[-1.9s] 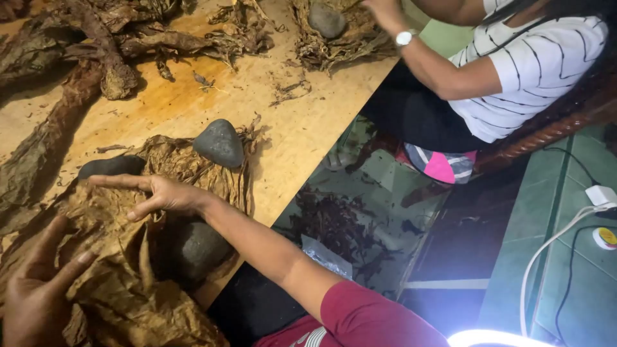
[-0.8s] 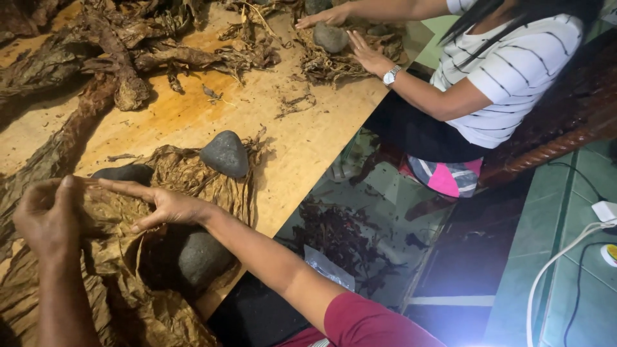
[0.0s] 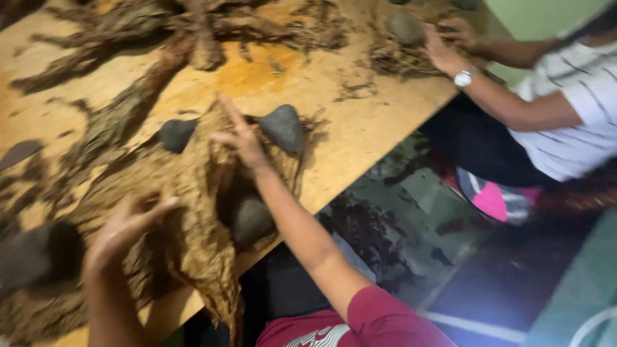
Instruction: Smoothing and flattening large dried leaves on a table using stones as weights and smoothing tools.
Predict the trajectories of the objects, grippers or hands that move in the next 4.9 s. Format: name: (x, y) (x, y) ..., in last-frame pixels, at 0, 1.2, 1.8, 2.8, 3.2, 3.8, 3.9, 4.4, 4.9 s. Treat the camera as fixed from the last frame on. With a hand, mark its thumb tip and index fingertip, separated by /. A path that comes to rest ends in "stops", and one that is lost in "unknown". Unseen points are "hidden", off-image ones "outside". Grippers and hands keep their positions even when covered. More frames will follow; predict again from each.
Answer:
large tan dried leaf: (201, 198) (160, 179) (147, 179) (144, 171) (142, 155) (148, 156) (147, 157) (131, 170) (150, 168)
left hand: (175, 201)/(162, 189) (88, 197)/(68, 185) (115, 206)/(74, 179) (114, 207)/(93, 186) (123, 204)/(102, 180) (126, 193)/(102, 173) (130, 194)/(106, 172) (123, 196)/(54, 180) (109, 208)/(65, 182)
right hand: (213, 136)/(220, 96) (213, 134)/(208, 113) (191, 162)/(184, 152) (193, 181)/(176, 154) (190, 171)/(179, 138) (191, 167)/(178, 124) (193, 163)/(180, 134) (192, 189)/(173, 157) (211, 151)/(200, 119)

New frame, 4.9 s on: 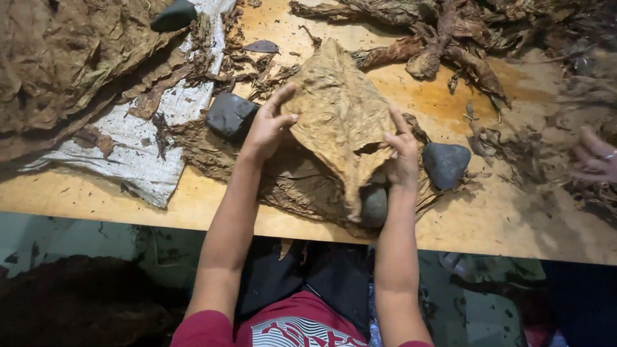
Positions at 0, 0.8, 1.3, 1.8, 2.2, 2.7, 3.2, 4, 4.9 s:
large tan dried leaf: (339, 114) (331, 122) (355, 111) (371, 59) (320, 95) (326, 124) (311, 125) (327, 130) (333, 129)
triangular blue-grey stone: (445, 164) (445, 164) (445, 164) (445, 164) (445, 164) (445, 164) (445, 164) (445, 164) (510, 176)
left hand: (298, 120)/(292, 83) (301, 157)/(297, 121) (339, 112)/(333, 83) (362, 36)/(348, 13) (350, 150)/(330, 110) (349, 172)/(351, 140) (387, 158)/(394, 139) (421, 162)/(431, 148) (427, 170)/(432, 152)
right hand: (385, 134)/(395, 106) (387, 140)/(390, 116) (411, 120)/(419, 104) (376, 139)/(384, 115) (427, 125)/(433, 121) (421, 134)/(454, 131) (430, 153)/(455, 147) (458, 157)/(467, 160) (493, 165)/(533, 183)

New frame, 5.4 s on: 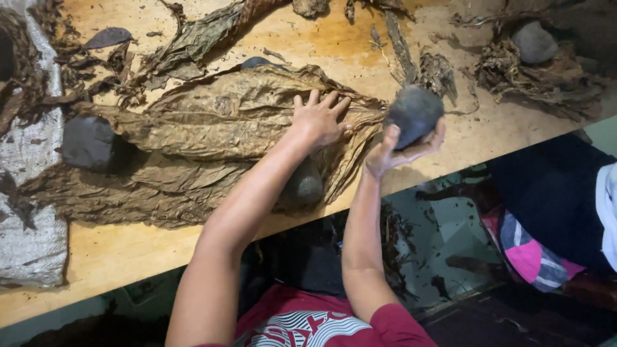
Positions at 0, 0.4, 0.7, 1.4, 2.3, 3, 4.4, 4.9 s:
large tan dried leaf: (231, 116) (226, 119) (223, 122) (235, 118) (237, 136) (230, 135) (235, 152) (230, 146)
triangular blue-grey stone: (415, 116) (373, 102) (363, 100) stops
rounded grey-green stone: (305, 186) (305, 186) (305, 186) (305, 186) (305, 186) hidden (375, 158) (298, 164)
left hand: (351, 126)/(348, 103) (348, 126)/(344, 100) (328, 118)/(329, 95) (269, 152)/(265, 147) (279, 186)/(284, 173) (301, 182)/(306, 162) (306, 205)/(311, 188) (307, 222)/(304, 203)
right hand: (393, 116)/(445, 114) (353, 106)/(391, 88) (345, 108)/(376, 81) (318, 147)/(314, 141) (318, 159)/(315, 161) (319, 164)/(314, 166) (345, 183)/(407, 143) (283, 187)/(313, 141)

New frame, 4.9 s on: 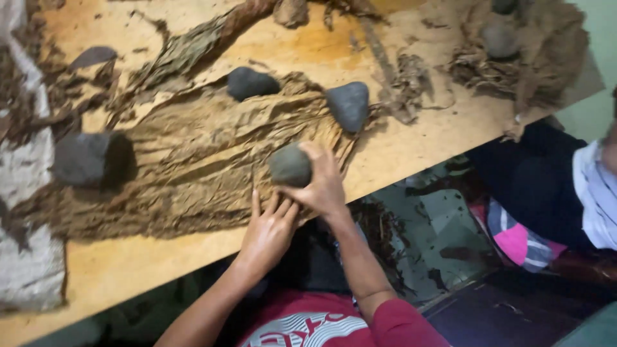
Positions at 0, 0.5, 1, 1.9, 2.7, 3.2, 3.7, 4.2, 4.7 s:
large tan dried leaf: (222, 154) (233, 155) (228, 157) (233, 150) (237, 157) (230, 156) (229, 153) (236, 156) (233, 159)
flat black stone: (253, 83) (253, 83) (245, 83) (298, 58) (266, 101) stops
left hand: (303, 223)/(299, 204) (236, 110)/(235, 106) (257, 121)/(245, 106) (258, 83)/(257, 86) (252, 77)/(248, 82) (217, 118)/(190, 102) (178, 107)/(179, 105) (151, 144)/(151, 136) (141, 148)/(131, 155)
right hand: (277, 190)/(303, 143) (298, 107)/(297, 101) (248, 101)/(235, 67) (289, 62)/(295, 34) (286, 91)/(281, 86) (277, 100)/(268, 91) (202, 199)/(205, 156) (189, 177)/(177, 144) (175, 198)/(164, 149)

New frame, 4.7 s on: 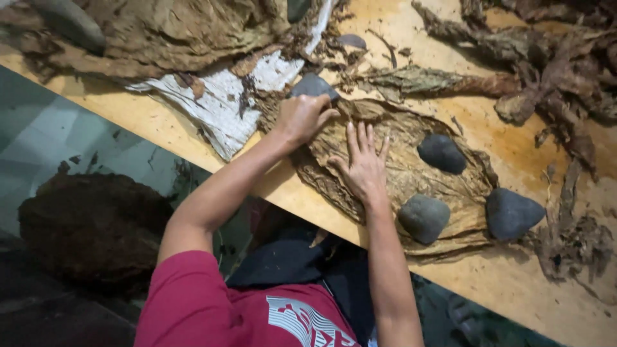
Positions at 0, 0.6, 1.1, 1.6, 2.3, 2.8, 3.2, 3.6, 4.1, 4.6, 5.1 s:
blocky dark stone: (314, 91) (320, 87) (317, 65) (341, 126) (318, 118) stops
clump of dried leaf scraps: (577, 246) (577, 246) (577, 246) (577, 246) (577, 246) (577, 246) (577, 246) (577, 246) (577, 246) (582, 230) outside
left hand: (340, 111)/(328, 110) (332, 106)/(328, 79) (329, 78)/(314, 44) (346, 143)/(345, 109) (359, 138)/(359, 105) (388, 158)/(393, 134) (387, 156)/(394, 135) (388, 154)/(394, 131) (390, 150)/(391, 129) (412, 170)/(424, 149) (417, 167)/(423, 146)
right hand: (327, 158)/(349, 123) (324, 158)/(345, 125) (319, 160)/(338, 123) (323, 165)/(344, 134) (326, 174)/(342, 156) (325, 176)/(334, 163) (330, 179)/(341, 167) (331, 176)/(339, 164) (379, 224)/(382, 208) (556, 225)/(601, 229) outside

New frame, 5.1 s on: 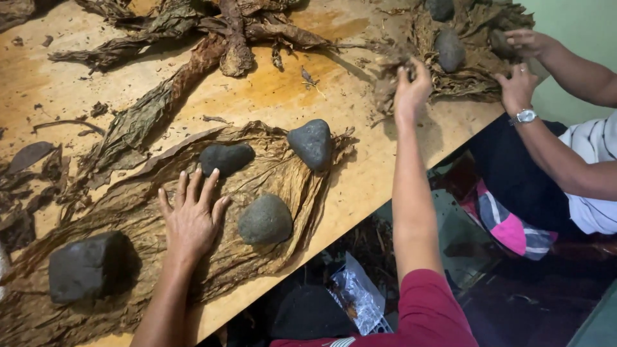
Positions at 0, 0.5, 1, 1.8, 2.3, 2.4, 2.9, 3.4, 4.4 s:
clump of dried leaf scraps: (390, 82) (441, 73) (350, 97) (376, 87) (374, 111) (375, 111) (364, 107) (386, 116) (381, 102)
right hand: (400, 70)/(408, 58) (471, 64)/(491, 59) (407, 73)/(412, 61) (385, 77)/(380, 76) (389, 90)/(405, 69) (392, 92)/(407, 84) (337, 114)/(351, 89) (409, 84)/(414, 78) (373, 127)/(377, 114)

